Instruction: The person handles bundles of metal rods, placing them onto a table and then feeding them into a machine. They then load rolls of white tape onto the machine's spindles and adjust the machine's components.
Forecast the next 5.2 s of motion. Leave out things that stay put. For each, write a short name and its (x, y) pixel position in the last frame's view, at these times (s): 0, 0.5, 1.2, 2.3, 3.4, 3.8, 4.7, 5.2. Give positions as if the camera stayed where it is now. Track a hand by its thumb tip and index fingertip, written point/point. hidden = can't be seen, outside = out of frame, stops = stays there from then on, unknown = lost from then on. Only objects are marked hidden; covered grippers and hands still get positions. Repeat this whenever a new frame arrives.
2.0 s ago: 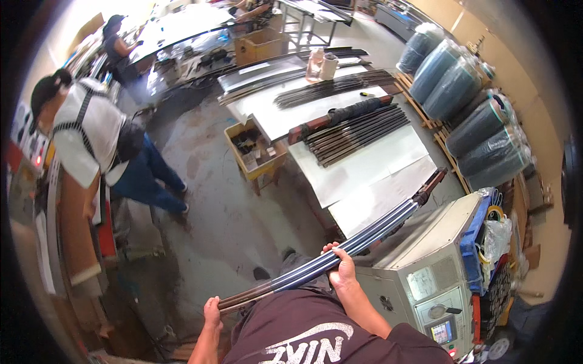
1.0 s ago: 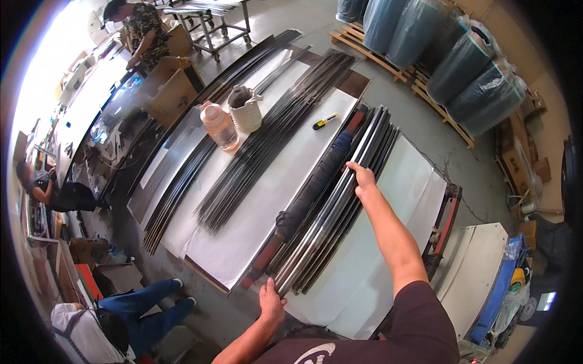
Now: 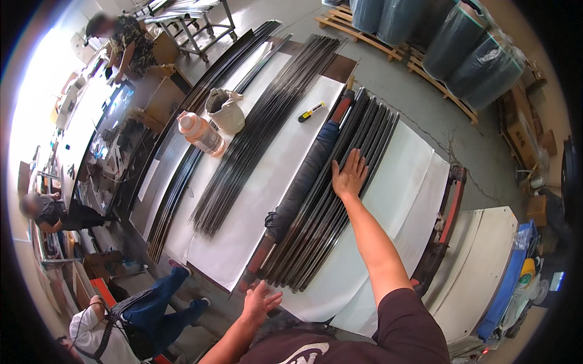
bundle of glossy dark rods: hidden hidden hidden (495, 344) (497, 341) (496, 341) (485, 357) outside
left hand: (262, 282)/(260, 286) (257, 294)/(253, 287) (335, 338)/(334, 335) (472, 342)/(468, 342) (480, 332)/(477, 332) (481, 331)/(476, 332) (467, 353)/(463, 354) outside
right hand: (334, 162)/(355, 149) (311, 199)/(323, 186) (367, 355)/(360, 347) (449, 363)/(447, 361) (487, 346)/(487, 345) (487, 344)/(486, 344) (488, 354)/(491, 349) outside/(492, 359)

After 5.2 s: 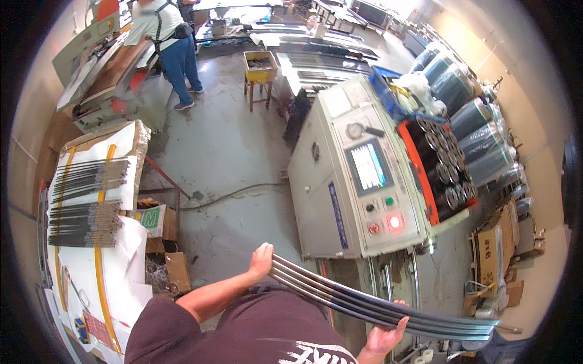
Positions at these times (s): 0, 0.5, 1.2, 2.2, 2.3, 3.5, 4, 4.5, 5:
bundle of glossy dark rods: (373, 309) (325, 127) (272, 73) (328, 60) (328, 60) (328, 60) (328, 60) (328, 60) hidden
left hand: (269, 246)/(269, 252) (208, 192)/(212, 198) (187, 111)/(189, 119) (281, 64)/(278, 72) (282, 63)/(279, 71) (281, 61)/(272, 65) (265, 63)/(259, 67) stops
right hand: (408, 319)/(406, 303) (319, 121)/(317, 115) (277, 72)/(273, 72) (343, 66)/(340, 67) (343, 66)/(340, 67) (335, 68)/(346, 72) (354, 106)/(363, 109) (358, 104)/(367, 107) (345, 95)/(356, 97)

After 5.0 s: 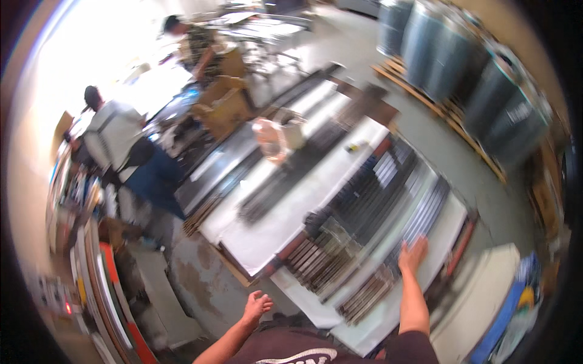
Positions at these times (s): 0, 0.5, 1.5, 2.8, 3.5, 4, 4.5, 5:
group of shiny dark rods: (405, 248) (396, 240) (387, 252) hidden hidden hidden hidden hidden
left hand: (266, 297)/(260, 294) (265, 292)/(260, 288) (272, 298)/(270, 291) outside outside outside stops
right hand: (405, 243)/(421, 237) (379, 227)/(392, 216) (344, 270)/(349, 260) outside outside outside outside outside

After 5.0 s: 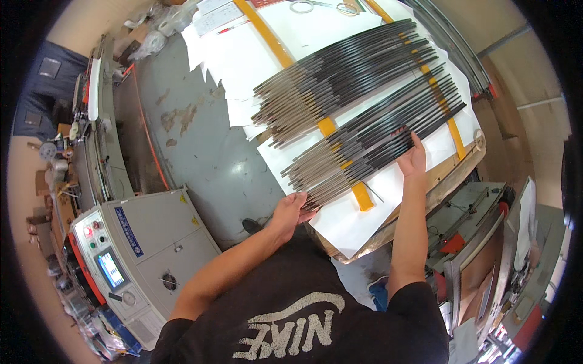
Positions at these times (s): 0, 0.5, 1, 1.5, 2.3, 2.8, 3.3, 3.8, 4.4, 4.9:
bundle of thin black rods: (384, 157) (385, 154) (387, 155) (385, 158) (387, 157) (384, 164) (306, 142) (136, 126) (106, 90) (87, 98)
left hand: (303, 192)/(311, 198) (299, 185)/(309, 191) (299, 188)/(308, 192) (303, 190)/(311, 194) (307, 198)/(313, 202) (309, 196)/(309, 201) (231, 178)/(239, 184) (145, 182)/(153, 186) (118, 166)/(126, 168) (101, 153)/(107, 151)
right hand: (411, 133)/(404, 126) (411, 131)/(403, 125) (410, 132)/(402, 125) (410, 132)/(402, 127) (411, 132)/(404, 130) (423, 138)/(416, 134) (365, 109)/(360, 99) (159, 93)/(163, 87) (113, 84)/(114, 84) (94, 97)/(95, 98)

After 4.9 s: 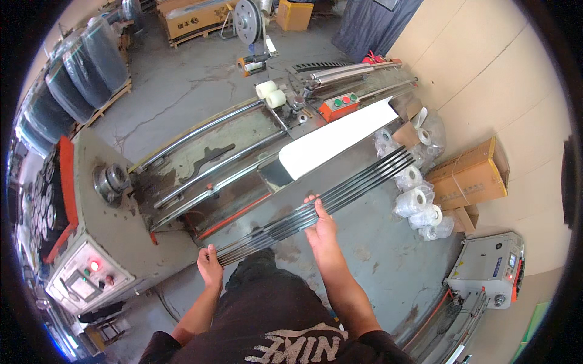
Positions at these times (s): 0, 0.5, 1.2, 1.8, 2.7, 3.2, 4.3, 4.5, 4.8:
bundle of thin black rods: (314, 211) (315, 147) (319, 133) (312, 136) (311, 139) (315, 137) (292, 159) stops
left hand: (211, 245)/(215, 257) (224, 203)/(227, 216) (246, 188)/(244, 197) (242, 191)/(242, 198) (246, 186)/(248, 190) (254, 182)/(250, 187) (260, 183)/(249, 187) (259, 182)/(246, 185) (267, 178)/(250, 175)
right hand: (318, 201)/(316, 197) (315, 161)/(311, 161) (318, 159)/(315, 162) (326, 160)/(323, 156) (322, 163)/(318, 150) (324, 161)/(318, 148) stops

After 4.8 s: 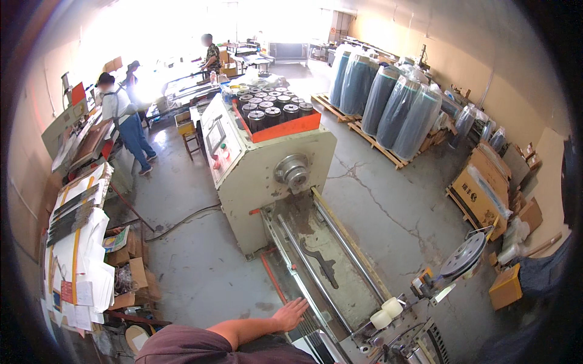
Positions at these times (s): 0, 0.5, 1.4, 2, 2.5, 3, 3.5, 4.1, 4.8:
right hand: outside/(337, 363) outside/(338, 358) (329, 360)/(341, 351) (325, 363)/(337, 355) outside (444, 295)/(459, 282) (485, 233)/(487, 223) (469, 252)/(469, 241) (486, 236)/(487, 232)

